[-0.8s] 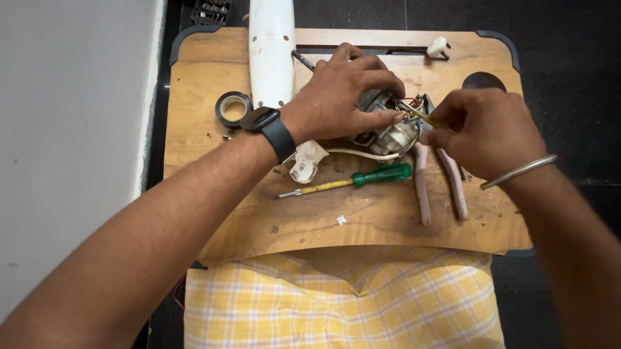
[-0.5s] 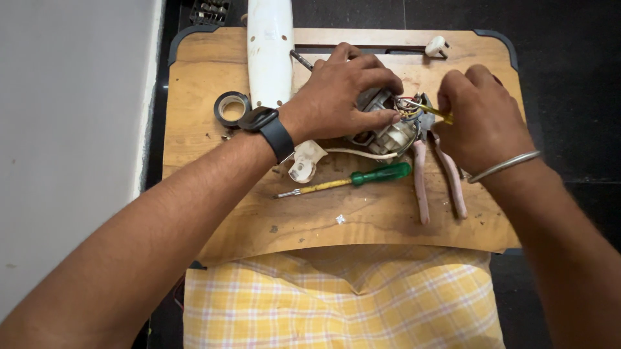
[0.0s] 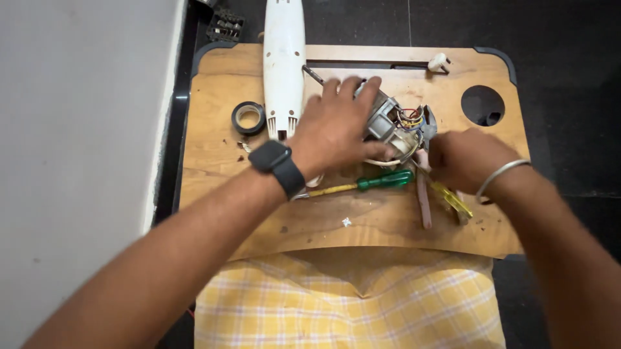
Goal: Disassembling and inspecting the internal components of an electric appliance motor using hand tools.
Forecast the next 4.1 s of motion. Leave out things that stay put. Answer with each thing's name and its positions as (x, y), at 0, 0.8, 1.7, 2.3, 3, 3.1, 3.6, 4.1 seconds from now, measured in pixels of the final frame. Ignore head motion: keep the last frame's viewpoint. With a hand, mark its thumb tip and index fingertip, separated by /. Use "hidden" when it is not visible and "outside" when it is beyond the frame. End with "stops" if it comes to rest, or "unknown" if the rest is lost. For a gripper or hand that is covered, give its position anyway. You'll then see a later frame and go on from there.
metal electric motor with shaft: (383, 121) (382, 124) (382, 123) (380, 120) (371, 122) (370, 121) (366, 132) (371, 137)
yellow-handled screwdriver: (444, 192) (435, 209) stops
left hand: (388, 157)/(372, 76) (371, 153)/(365, 77) (373, 153)/(366, 79) (372, 152)/(364, 77) (336, 143)/(354, 82) (338, 138)/(352, 85) (328, 141)/(357, 99) (354, 131)/(319, 122)
right hand: (434, 173)/(438, 164) (407, 122)/(413, 111) (482, 165)/(492, 172) (481, 142)/(494, 146) (368, 169)/(395, 94) (357, 173)/(390, 92) (356, 167)/(393, 118) (348, 164)/(393, 119)

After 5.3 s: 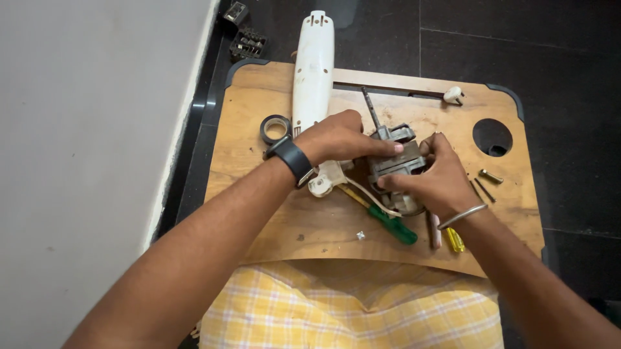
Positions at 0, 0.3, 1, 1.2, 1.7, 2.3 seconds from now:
left hand: (398, 153)/(361, 154) (396, 156)/(359, 153) (376, 153)/(376, 122) (340, 140)/(354, 127) (354, 203)/(338, 163) (358, 186)/(347, 160)
right hand: (384, 184)/(415, 154) (393, 183)/(421, 152) (399, 166)/(419, 145) (400, 171)/(419, 146) (402, 175)/(433, 140) (398, 245)/(411, 236)

